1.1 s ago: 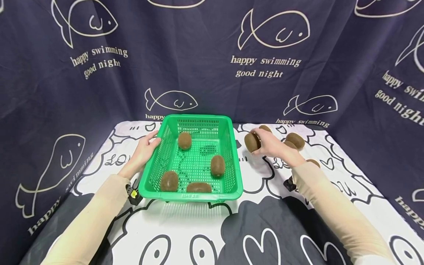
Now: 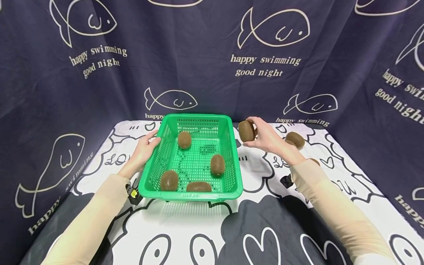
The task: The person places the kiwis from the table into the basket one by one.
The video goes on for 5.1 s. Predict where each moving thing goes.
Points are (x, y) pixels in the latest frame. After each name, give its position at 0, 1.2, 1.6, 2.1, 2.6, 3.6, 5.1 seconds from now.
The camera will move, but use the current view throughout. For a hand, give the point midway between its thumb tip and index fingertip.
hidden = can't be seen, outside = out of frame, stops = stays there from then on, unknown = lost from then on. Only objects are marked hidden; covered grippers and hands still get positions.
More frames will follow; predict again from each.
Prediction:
brown kiwi: (246, 132) (224, 136) (218, 145) (213, 157) (214, 169) (212, 178) (212, 178)
right hand: (249, 133) (226, 137) (220, 145) (216, 160) (216, 171) (264, 126) (268, 133)

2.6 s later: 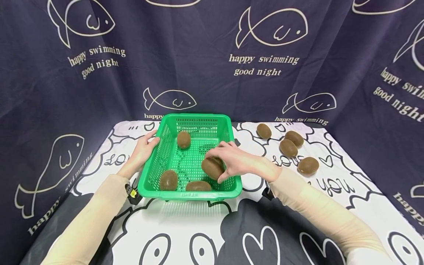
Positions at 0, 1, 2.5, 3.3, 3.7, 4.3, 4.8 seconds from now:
brown kiwi: (213, 169) (212, 178) stops
brown kiwi: (264, 131) (262, 130) (260, 132) (259, 133) (258, 129) (255, 121) (250, 123)
right hand: (215, 171) (263, 125) (267, 132) (265, 133) (262, 128) (259, 121) (253, 122)

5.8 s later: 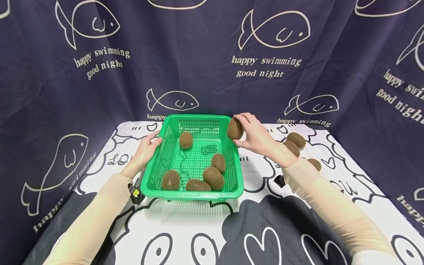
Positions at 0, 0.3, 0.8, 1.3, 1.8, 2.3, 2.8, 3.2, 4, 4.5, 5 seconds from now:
brown kiwi: (235, 129) (227, 135) (214, 145) (203, 155) (200, 164) stops
brown kiwi: (291, 149) (291, 149) (291, 149) (291, 149) (291, 149) (291, 149) (291, 149) (287, 148) (281, 149) (280, 149) (278, 145)
right hand: (238, 129) (229, 134) (216, 144) (204, 156) (202, 159) (238, 135) (288, 140) (290, 147) (286, 150) (284, 150) (280, 145)

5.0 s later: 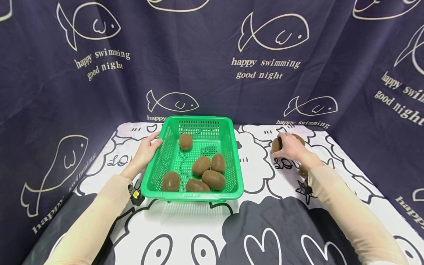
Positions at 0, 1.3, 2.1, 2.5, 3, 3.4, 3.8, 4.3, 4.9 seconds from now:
brown kiwi: (278, 146) (264, 132) (248, 132) (240, 133) (228, 139) (213, 150) (201, 157) (191, 168) (185, 171)
right hand: (280, 146) (266, 132) (250, 131) (241, 133) (228, 139) (213, 149) (201, 157) (193, 160) (251, 138)

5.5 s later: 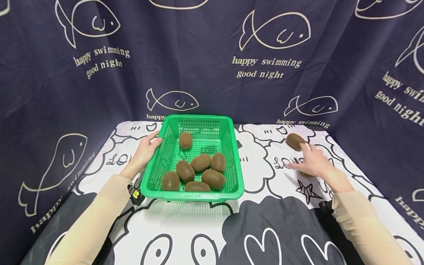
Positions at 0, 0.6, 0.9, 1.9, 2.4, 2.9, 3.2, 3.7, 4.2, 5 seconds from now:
brown kiwi: (308, 170) (307, 167) (306, 167) (294, 149) (286, 146) (273, 143) (267, 142) (254, 141) (242, 142) (227, 148)
right hand: (298, 154) (309, 168) (308, 166) (296, 147) (288, 145) (275, 142) (268, 141) (255, 140) (242, 142) (226, 148)

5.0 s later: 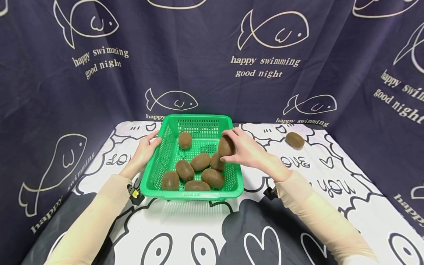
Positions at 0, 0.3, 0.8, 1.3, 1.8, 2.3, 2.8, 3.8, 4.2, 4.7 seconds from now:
brown kiwi: (226, 147) (220, 151) (197, 167) stops
brown kiwi: (294, 140) (294, 140) (294, 140) (293, 139) (292, 139) (288, 140) (286, 140) (288, 140) (287, 135) (285, 127)
right hand: (225, 147) (218, 150) (225, 137) (280, 127) (295, 137) (295, 142) (292, 138) (293, 139) (291, 135) (289, 127)

